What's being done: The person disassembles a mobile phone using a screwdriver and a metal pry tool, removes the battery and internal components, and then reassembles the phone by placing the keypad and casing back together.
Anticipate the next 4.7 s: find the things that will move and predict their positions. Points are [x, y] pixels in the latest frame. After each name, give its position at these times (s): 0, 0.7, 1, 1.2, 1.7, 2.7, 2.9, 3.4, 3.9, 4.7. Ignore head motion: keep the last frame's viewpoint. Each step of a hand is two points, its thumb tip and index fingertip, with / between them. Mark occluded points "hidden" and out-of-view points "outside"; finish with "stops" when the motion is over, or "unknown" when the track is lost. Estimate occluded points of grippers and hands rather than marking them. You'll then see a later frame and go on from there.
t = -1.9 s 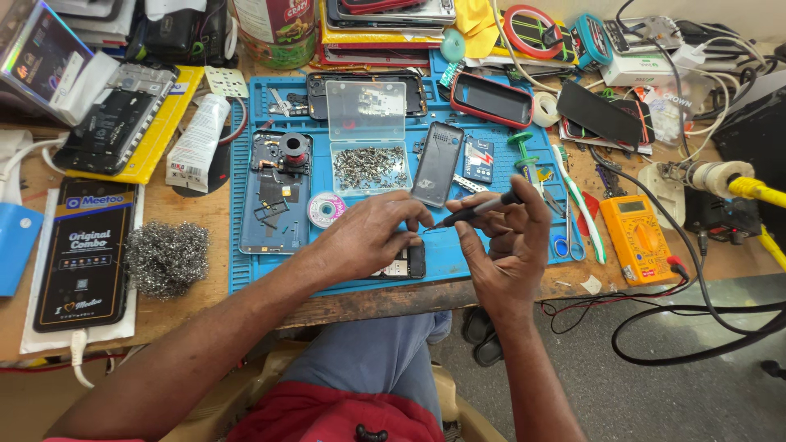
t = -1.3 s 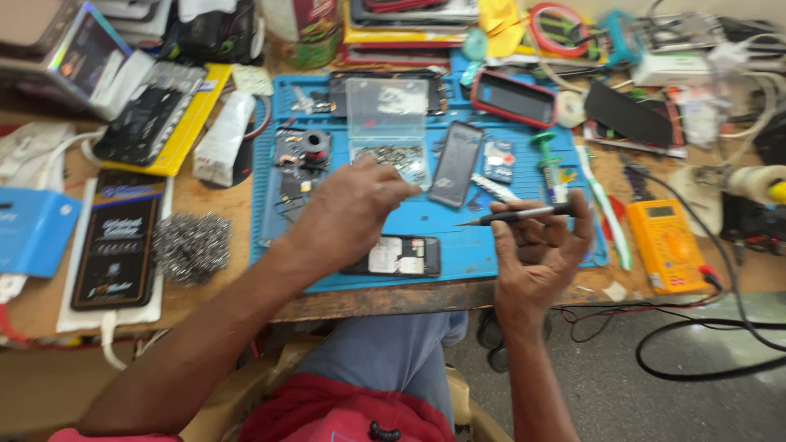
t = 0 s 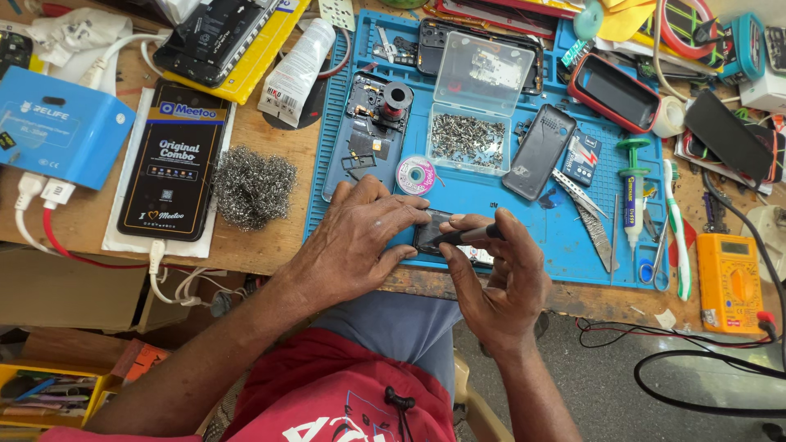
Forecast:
black and silver screwdriver: [467, 236] [415, 250] [463, 247] [525, 252] [684, 267] [740, 233] stops
feature phone body (circuit board with screen): [452, 239] [450, 245] [451, 243] [457, 247] [481, 246] [496, 244] [502, 245] [500, 204] [492, 194] [504, 205]
flat metal pry tool with wrapped grip: [594, 233] [594, 233] [594, 233] [594, 233] [594, 233] [594, 233] [594, 233] [621, 214] [605, 223] [579, 227]
left hand: [411, 256]/[424, 217] [412, 257]/[427, 218] [409, 257]/[425, 225] [408, 253]/[417, 239] [402, 262]/[414, 243] [430, 252]/[462, 198] [467, 250]/[466, 215] [472, 204]/[482, 183] [485, 197]/[493, 165] [495, 204]/[503, 167]
right hand: [445, 252]/[500, 211] [444, 254]/[490, 201] [476, 246]/[553, 198] [519, 245]/[620, 214] [608, 252]/[729, 238] [648, 235]/[670, 204] [623, 227]/[638, 207] [620, 232]/[630, 214] [569, 223]/[610, 203] [523, 215]/[540, 203]

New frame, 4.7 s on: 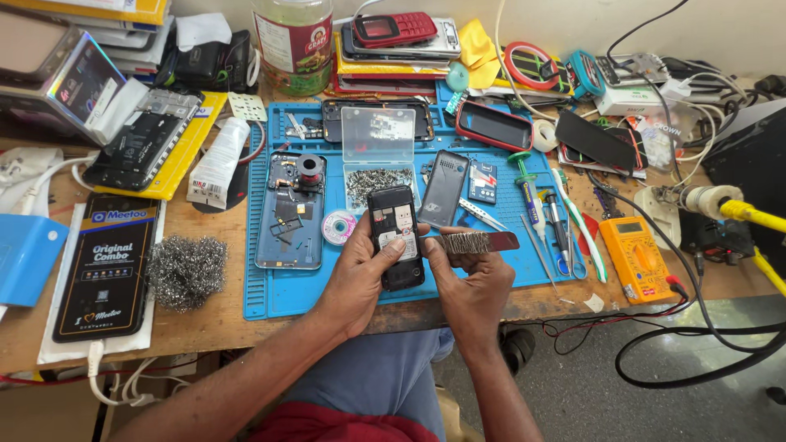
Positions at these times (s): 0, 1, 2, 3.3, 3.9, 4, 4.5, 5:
flat metal pry tool with wrapped grip: [470, 243] [465, 253] [477, 234] [493, 262] [470, 275] [470, 275] [475, 265] [495, 256]
left hand: [403, 240]/[404, 208] [401, 243]/[404, 211] [405, 247]/[410, 211] [396, 243]/[396, 208] [393, 239]/[390, 202] [394, 239]/[391, 202] [396, 240]/[396, 205] [331, 225]/[384, 196]
right hand: [429, 244]/[440, 231] [426, 247]/[437, 241] [431, 223]/[444, 221] [451, 254]/[466, 250] [431, 268]/[443, 264] [431, 268]/[442, 264] [432, 265]/[444, 259] [453, 252]/[464, 245]

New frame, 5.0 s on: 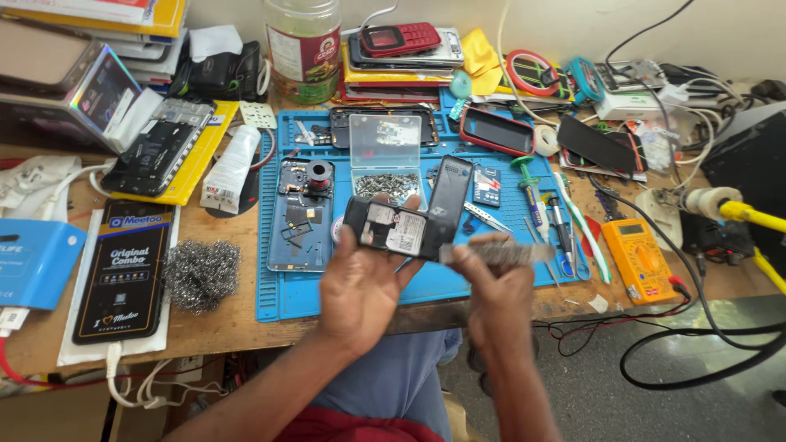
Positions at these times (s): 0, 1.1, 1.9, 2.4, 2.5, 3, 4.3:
feature phone body (circuit board with screen): [395, 230] [405, 249] [398, 252] [394, 245] stops
flat metal pry tool with wrapped grip: [497, 254] [482, 224] [475, 224] [465, 264] [462, 264] [465, 255] [499, 227]
left hand: [340, 226]/[389, 198] [410, 241]/[408, 210] [398, 243]/[397, 209] [393, 235]/[385, 198] [395, 235]/[386, 199] [394, 235]/[387, 200] [331, 221]/[365, 192]
right hand: [456, 251]/[467, 245] [438, 226]/[445, 220] [437, 227]/[445, 221] [431, 265]/[437, 258] [429, 265]/[435, 258] [428, 264]/[433, 255] [428, 279]/[455, 242]

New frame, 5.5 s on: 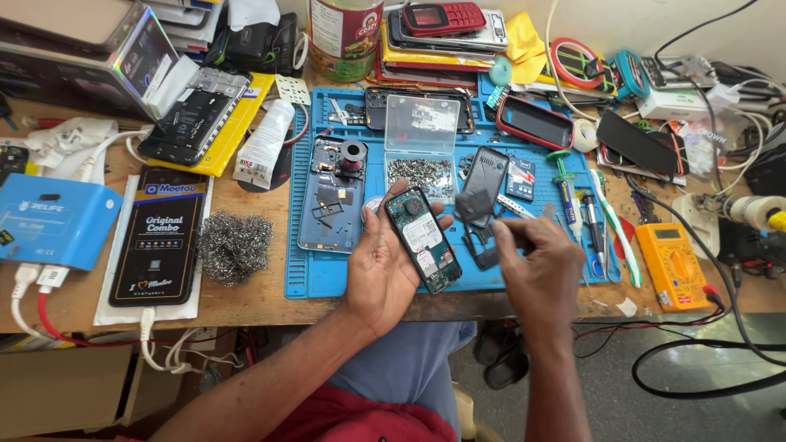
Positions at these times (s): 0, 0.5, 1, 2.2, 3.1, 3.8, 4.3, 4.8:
feature phone body (circuit board with screen): [422, 239] [409, 233] [447, 255] [437, 238] [439, 244] [454, 242] [496, 244] [465, 235]
black inner rear phone frame: [476, 221] [477, 255] stops
thin metal pick: [574, 249] [574, 249] [574, 249] [522, 238] [519, 229] [544, 245] [590, 274] [571, 273]
phone front casing with keypad: hidden hidden hidden hidden hidden [440, 209] [279, 152] [246, 167]
left hand: [362, 209]/[406, 181] [399, 221]/[388, 180] [411, 231]/[451, 233] [419, 219]/[444, 201] [419, 222]/[446, 206] [423, 217]/[444, 195] [253, 174]/[263, 130] [280, 216]/[299, 148]
right hand: [496, 227]/[500, 223] [493, 265]/[497, 246] [511, 225]/[507, 210] [489, 235]/[500, 229] [497, 231]/[508, 225] [494, 222]/[494, 214] [536, 231]/[535, 226] [494, 230]/[502, 216]

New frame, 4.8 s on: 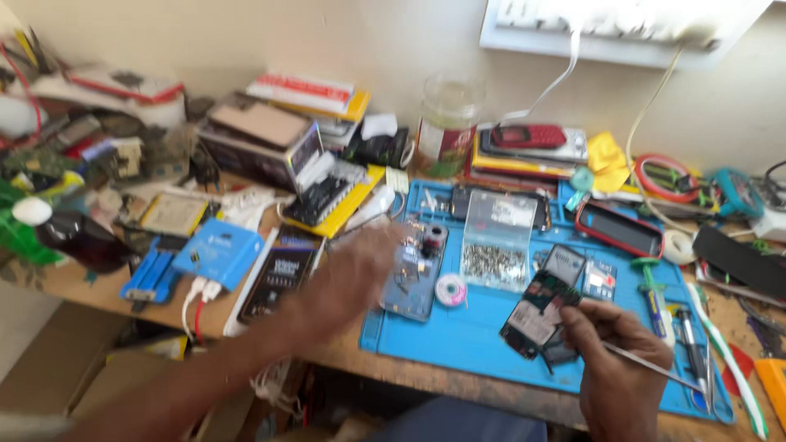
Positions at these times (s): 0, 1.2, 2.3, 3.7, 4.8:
feature phone body (circuit board with screen): [539, 314] [443, 293] [396, 276] [487, 244] [494, 254]
thin metal pick: [645, 363] [661, 348] stops
white keypad dome sheet: [397, 180] [397, 180] [403, 179] [532, 285] [546, 297]
left hand: [384, 271]/[406, 223] [423, 308]/[427, 285] [365, 279]/[399, 252] [502, 272]/[496, 227] [459, 229]/[504, 224]
right hand: [568, 313]/[578, 302] [473, 307]/[474, 274] [414, 192]/[405, 183] [548, 302]/[550, 287] [557, 309]/[562, 301]

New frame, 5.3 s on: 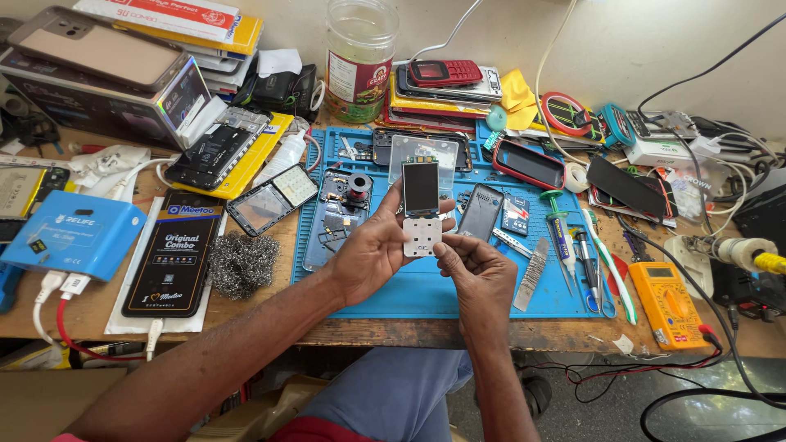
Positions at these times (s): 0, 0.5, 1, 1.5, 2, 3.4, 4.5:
feature phone body (circuit board with screen): [421, 205] [423, 207] [423, 208] [430, 213] [439, 208] [416, 196] [415, 197]
white keypad dome sheet: [422, 236] [423, 238] [423, 238] [427, 242] [435, 238] [448, 221] [427, 225]
left hand: [403, 235]/[416, 169] [419, 242]/[413, 171] [420, 240]/[415, 172] [422, 245]/[428, 180] [423, 237]/[431, 221] [405, 222]/[411, 200] [408, 230]/[410, 203]
right hand: [438, 247]/[442, 237] [438, 248]/[443, 238] [438, 248]/[444, 236] [442, 245]/[444, 237] [450, 243]/[453, 235] [456, 236]/[461, 220] [434, 238]/[431, 244]

